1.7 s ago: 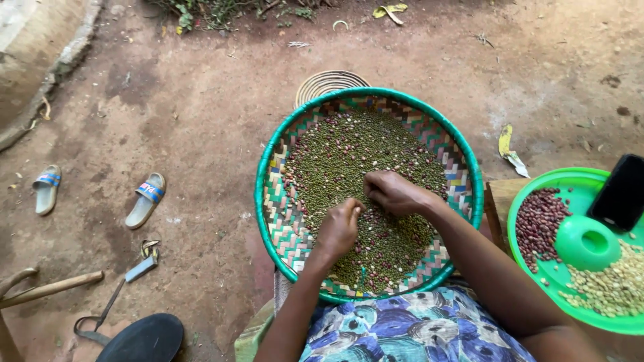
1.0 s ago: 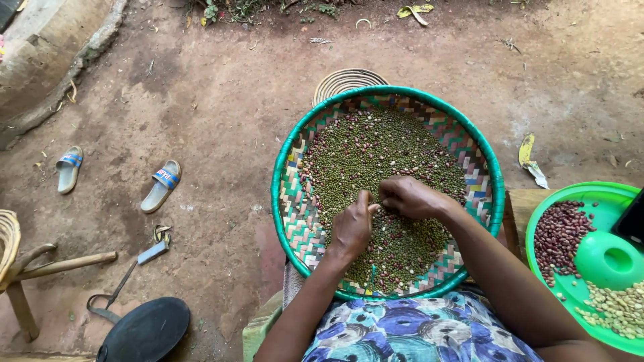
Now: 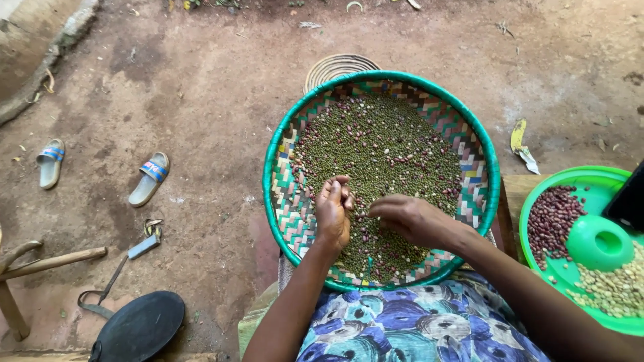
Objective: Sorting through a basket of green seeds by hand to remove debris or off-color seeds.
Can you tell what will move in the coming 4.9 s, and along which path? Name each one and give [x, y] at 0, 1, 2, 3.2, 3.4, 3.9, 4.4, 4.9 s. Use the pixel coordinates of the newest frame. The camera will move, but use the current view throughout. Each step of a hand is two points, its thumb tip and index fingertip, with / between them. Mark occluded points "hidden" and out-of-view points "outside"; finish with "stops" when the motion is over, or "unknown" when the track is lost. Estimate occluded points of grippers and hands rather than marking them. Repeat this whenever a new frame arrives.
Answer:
handful of dark red beans: [344, 199] [334, 200] hidden hidden hidden hidden [372, 178] hidden
left hand: [334, 181]/[345, 180] [323, 177]/[333, 176] [358, 148]/[356, 148] [380, 169]/[376, 161] [385, 175]/[383, 169] [385, 166]/[382, 165] [366, 143]/[382, 160] [357, 143]/[369, 147]
right hand: [380, 223]/[368, 217] [383, 158]/[388, 163] [376, 146]/[373, 136] [391, 176]/[391, 161] [390, 173]/[388, 162] [388, 166]/[388, 161] [369, 161]/[367, 154] [371, 197]/[368, 191]

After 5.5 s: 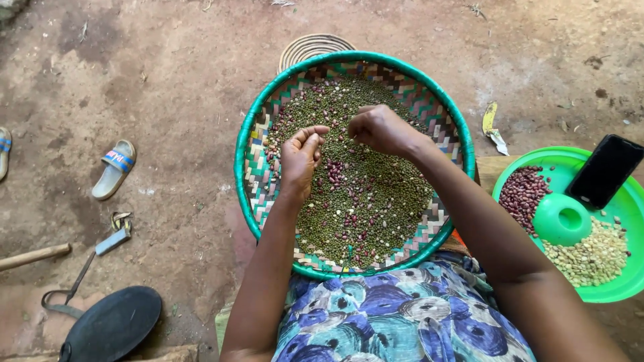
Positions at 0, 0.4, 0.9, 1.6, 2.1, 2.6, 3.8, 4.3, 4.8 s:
left hand: [316, 136]/[327, 130] [331, 178]/[331, 169] [330, 171]/[328, 170] [327, 166]/[331, 170] [327, 161]/[319, 161] [330, 156]/[324, 166] [330, 158]/[321, 165] [336, 184]/[332, 179] [310, 146]/[312, 146]
right hand: [354, 142]/[350, 138] [348, 152]/[347, 152] [338, 175]/[337, 169] [343, 178]/[342, 171] [340, 163]/[343, 158] [349, 156]/[353, 151] [342, 190]/[341, 178] [348, 164]/[346, 154] [358, 139]/[355, 138]

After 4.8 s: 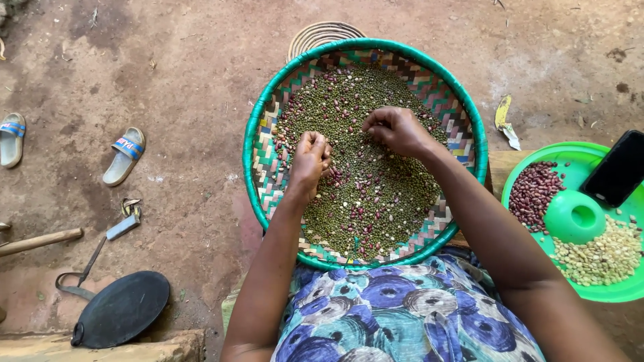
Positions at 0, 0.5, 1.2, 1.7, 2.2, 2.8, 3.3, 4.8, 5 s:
handful of dark red beans: hidden hidden hidden hidden [306, 157] hidden hidden hidden [319, 175]
left hand: [321, 137]/[322, 137] [340, 172]/[335, 164] [339, 175]/[336, 172] [334, 158]/[331, 157] [309, 135]/[315, 141] [330, 184]/[327, 178] [336, 184]/[334, 179] [333, 161]/[338, 168] [311, 153]/[320, 150]
right hand: [370, 131]/[366, 129] [358, 162]/[357, 157] [348, 176]/[347, 169] [345, 172]/[346, 164] [346, 154]/[342, 153] [341, 174]/[339, 169] [344, 182]/[345, 170] [345, 137]/[345, 139] [361, 119]/[353, 118]

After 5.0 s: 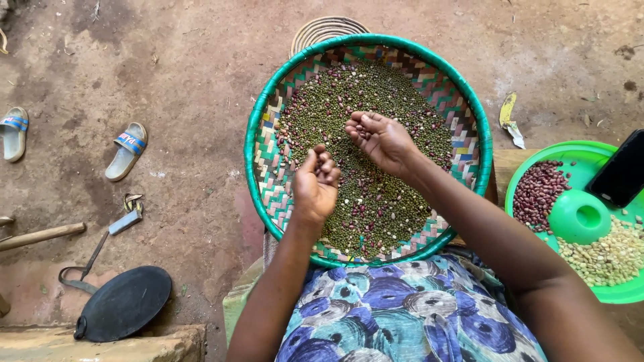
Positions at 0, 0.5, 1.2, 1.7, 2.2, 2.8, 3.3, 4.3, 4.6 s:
handful of dark red beans: [321, 173] [330, 184] [313, 178] [322, 175] hidden hidden hidden hidden hidden
left hand: [312, 151]/[322, 147] [314, 154]/[329, 155] [292, 156]/[309, 155] [313, 153]/[322, 148] [346, 136]/[341, 130] [347, 139]/[342, 159] [341, 134]/[345, 135] [355, 145]/[354, 142] [349, 119]/[360, 134]
right hand: [364, 116]/[356, 115] [352, 170]/[342, 161] [345, 172]/[345, 141] [369, 131]/[366, 134] [371, 120]/[373, 115] [369, 137]/[369, 129] [359, 139]/[359, 132] [367, 141]/[369, 135] [362, 118]/[361, 115]

